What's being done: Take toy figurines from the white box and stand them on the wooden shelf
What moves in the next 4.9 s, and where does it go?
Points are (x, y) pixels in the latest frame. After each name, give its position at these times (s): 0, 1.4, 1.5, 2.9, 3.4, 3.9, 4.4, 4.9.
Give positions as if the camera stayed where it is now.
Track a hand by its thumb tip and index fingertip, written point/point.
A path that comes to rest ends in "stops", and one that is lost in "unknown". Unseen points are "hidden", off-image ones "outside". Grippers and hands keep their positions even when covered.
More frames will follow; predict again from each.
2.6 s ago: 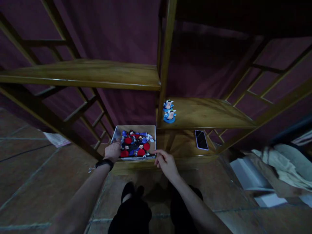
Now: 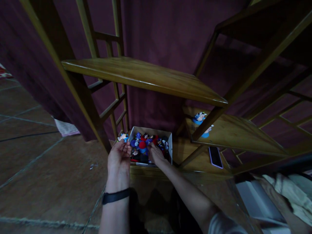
blue and white toy figurine: (123, 138) (156, 141) (159, 143) (168, 143) (167, 143) (167, 144) (164, 145) (164, 148)
left hand: (125, 141)/(124, 139) (159, 145)/(155, 143) (161, 147)/(156, 143) (167, 147)/(162, 142) (164, 147)/(161, 143) (163, 147)/(161, 144) (160, 148)/(158, 146) (160, 148)/(158, 146)
right hand: (150, 152)/(147, 150) (164, 154)/(162, 152) (165, 155)/(161, 153) (171, 145)/(170, 142) (169, 145)/(169, 142) (169, 145)/(169, 143) (165, 147)/(164, 144) (164, 149)/(164, 145)

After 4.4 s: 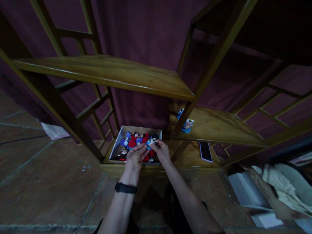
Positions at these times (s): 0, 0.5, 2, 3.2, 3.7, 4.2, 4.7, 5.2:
blue and white toy figurine: (151, 143) (150, 146) (158, 158) (174, 195) (172, 195) (172, 202) (173, 199) (173, 196)
left hand: (146, 146)/(144, 144) (146, 146)/(144, 144) (154, 161)/(154, 157) (173, 196)/(173, 192) (170, 197)/(170, 192) (173, 204)/(171, 198) (171, 203)/(170, 195) (170, 201)/(169, 193)
right hand: (151, 145)/(151, 142) (150, 146)/(150, 143) (163, 158)/(160, 157) (180, 196)/(175, 189) (180, 199)/(174, 190) (179, 208)/(174, 195) (183, 206)/(176, 195) (181, 203)/(176, 194)

